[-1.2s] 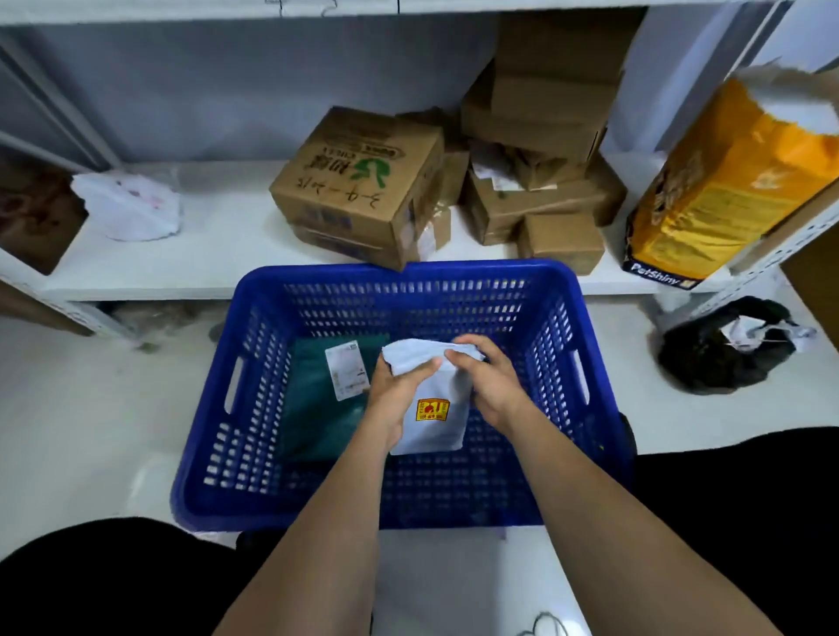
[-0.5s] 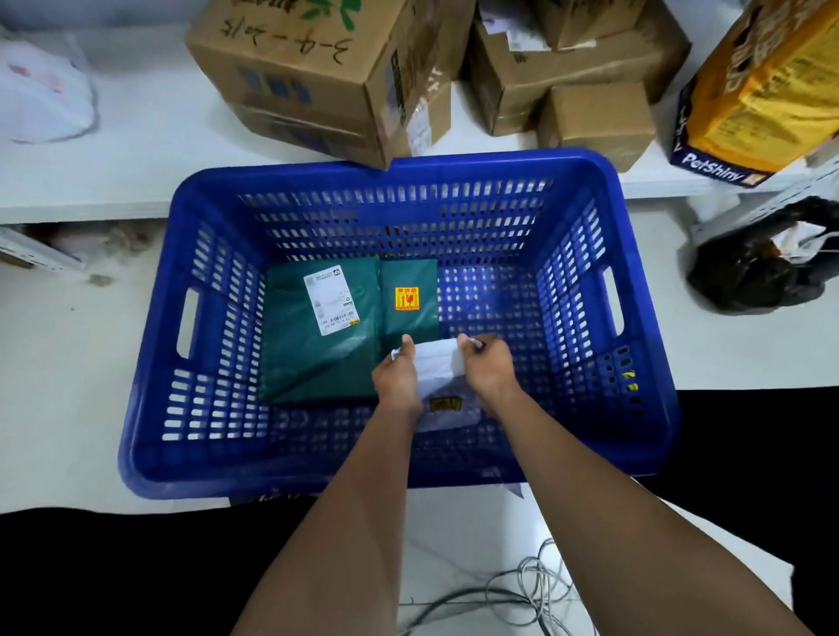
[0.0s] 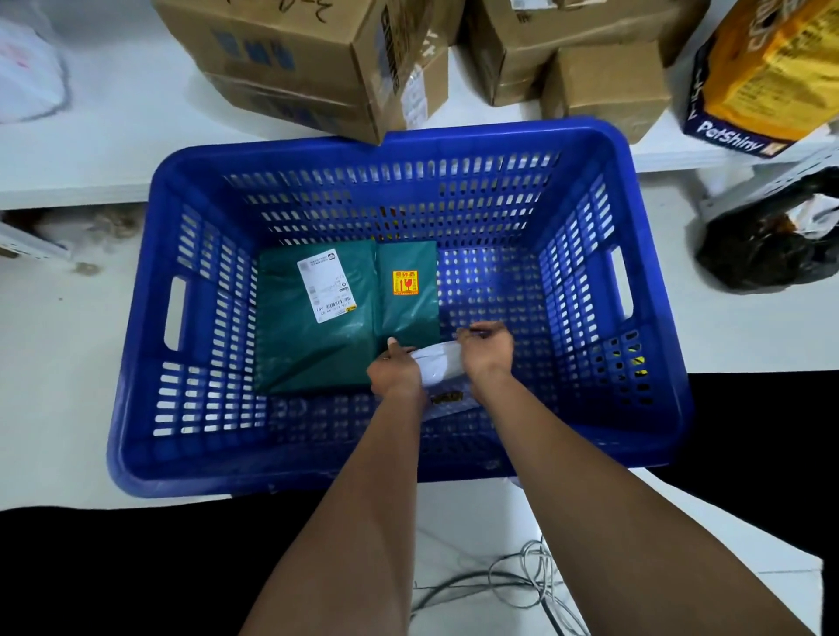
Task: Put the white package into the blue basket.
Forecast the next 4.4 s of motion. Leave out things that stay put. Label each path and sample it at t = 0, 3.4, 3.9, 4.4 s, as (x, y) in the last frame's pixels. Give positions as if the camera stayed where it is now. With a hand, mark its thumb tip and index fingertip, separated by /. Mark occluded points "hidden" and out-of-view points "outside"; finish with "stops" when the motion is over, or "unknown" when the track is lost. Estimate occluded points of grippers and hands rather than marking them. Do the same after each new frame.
white package with yellow sticker: (443, 378) hidden hidden (438, 340)

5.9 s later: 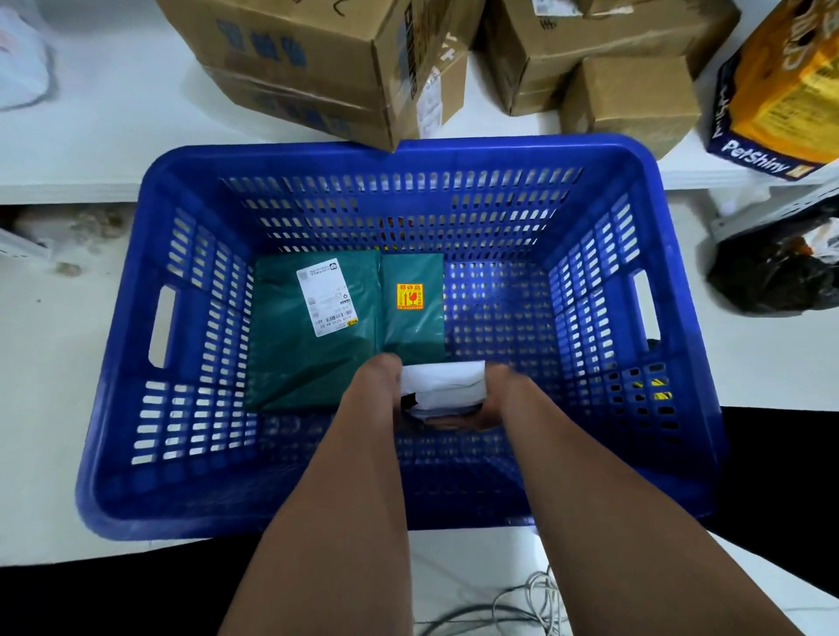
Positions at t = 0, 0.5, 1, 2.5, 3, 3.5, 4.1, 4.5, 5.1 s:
white package with yellow sticker: hidden hidden (464, 390) (474, 308) (481, 302) (732, 499) stops

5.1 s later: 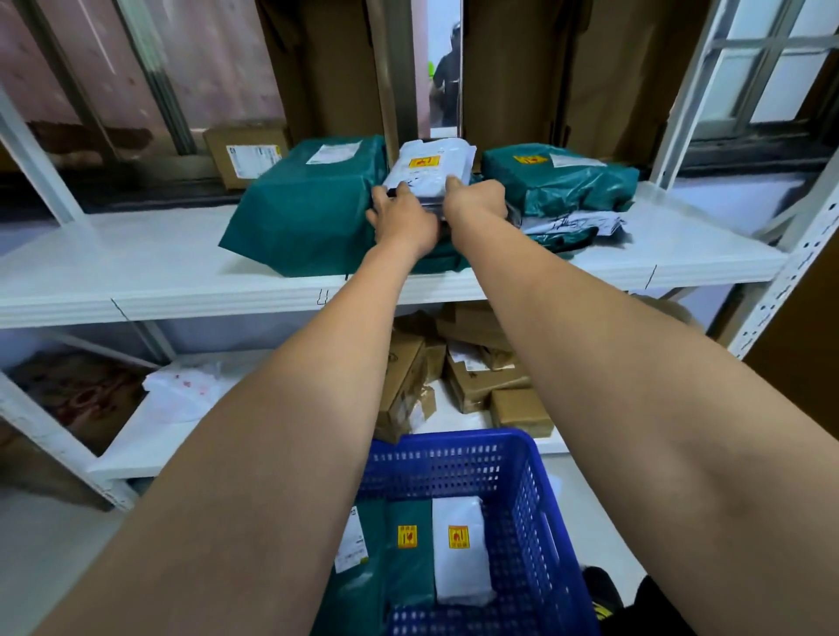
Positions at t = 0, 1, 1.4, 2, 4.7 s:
white package with label and black mark: (430, 170) (440, 337) (420, 508) (428, 609) outside
left hand: (434, 211)/(403, 191) (431, 311)/(415, 311) (420, 494)/(404, 469) (406, 616)/(414, 593) (417, 625)/outside
right hand: (452, 179)/(466, 193) (459, 420)/(445, 389) (434, 469)/(444, 452) (438, 604)/(443, 600) (461, 606)/(460, 626)

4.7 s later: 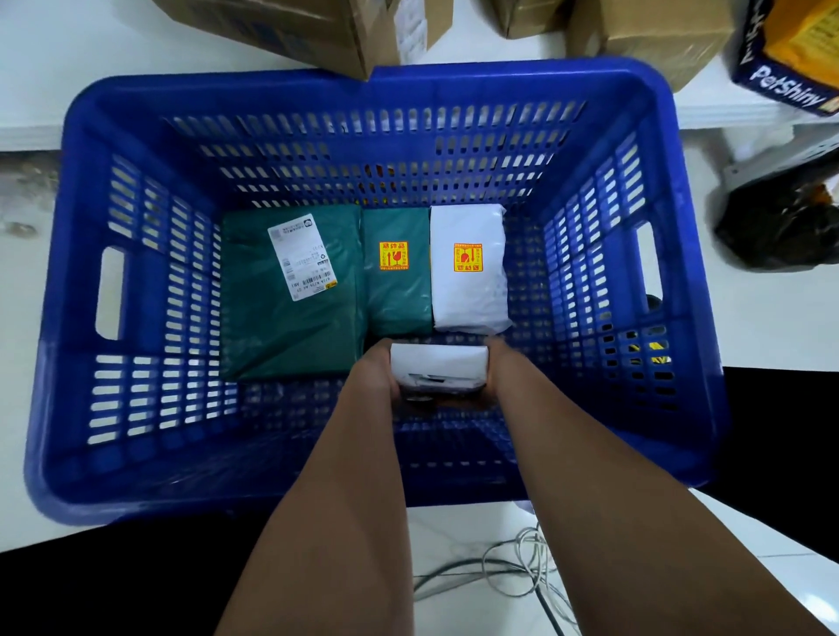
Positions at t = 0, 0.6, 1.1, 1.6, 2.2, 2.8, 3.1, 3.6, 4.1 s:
white package with label and black mark: (439, 371) (438, 368) (428, 353) (436, 392) (419, 392) (421, 377) (422, 382) (434, 339) (407, 257)
left hand: (408, 355)/(411, 368) (397, 356)/(416, 372) (393, 336)/(397, 315) (441, 348)/(422, 335) (383, 351)/(381, 361) (383, 347)/(393, 362) (382, 355)/(386, 373) (413, 310)/(413, 332) (385, 263)/(383, 285)
right hand: (468, 340)/(465, 361) (469, 350)/(455, 366) (482, 308)/(474, 282) (441, 350)/(455, 336) (438, 326)/(448, 341) (447, 334)/(441, 350) (456, 348)/(453, 365) (464, 294)/(466, 316) (451, 238)/(455, 278)

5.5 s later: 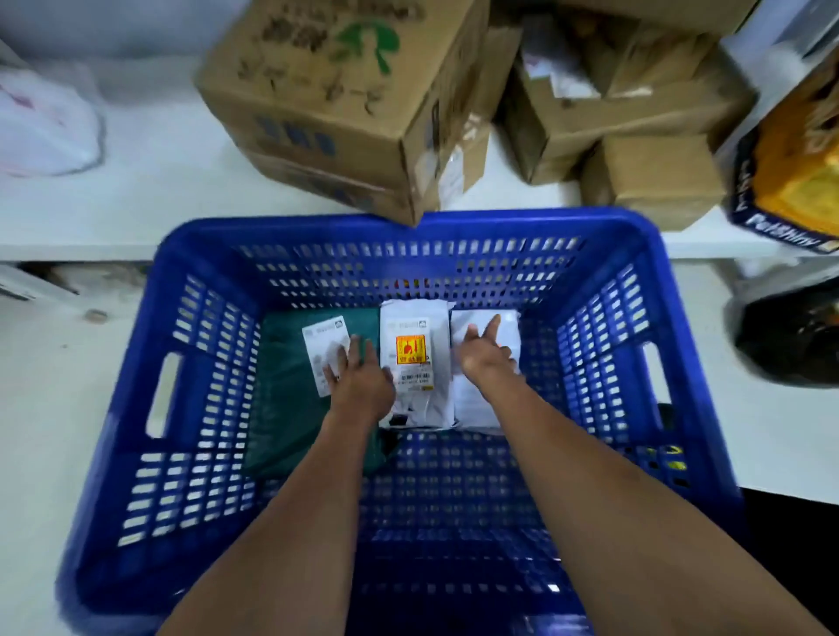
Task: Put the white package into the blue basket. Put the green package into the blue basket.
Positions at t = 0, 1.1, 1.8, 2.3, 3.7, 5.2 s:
small green package with yellow sticker: hidden hidden hidden hidden (494, 416) (420, 372)

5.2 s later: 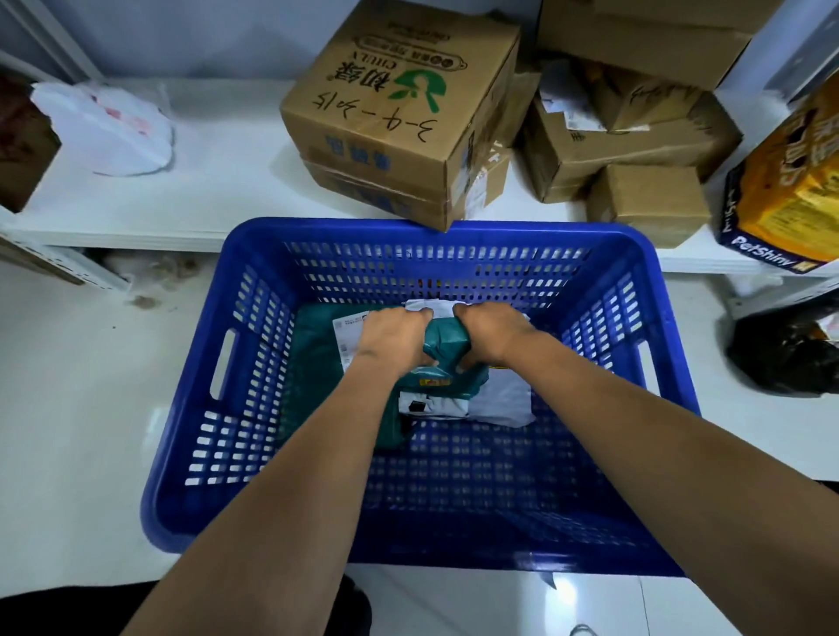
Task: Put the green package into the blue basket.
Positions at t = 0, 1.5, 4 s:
small green package with yellow sticker: (444, 354) (447, 376) (438, 350)
left hand: (436, 356)/(423, 313) (394, 314)/(399, 340) (439, 346)/(430, 321)
right hand: (459, 368)/(463, 322) (441, 334)/(469, 303) (459, 396)/(466, 375)

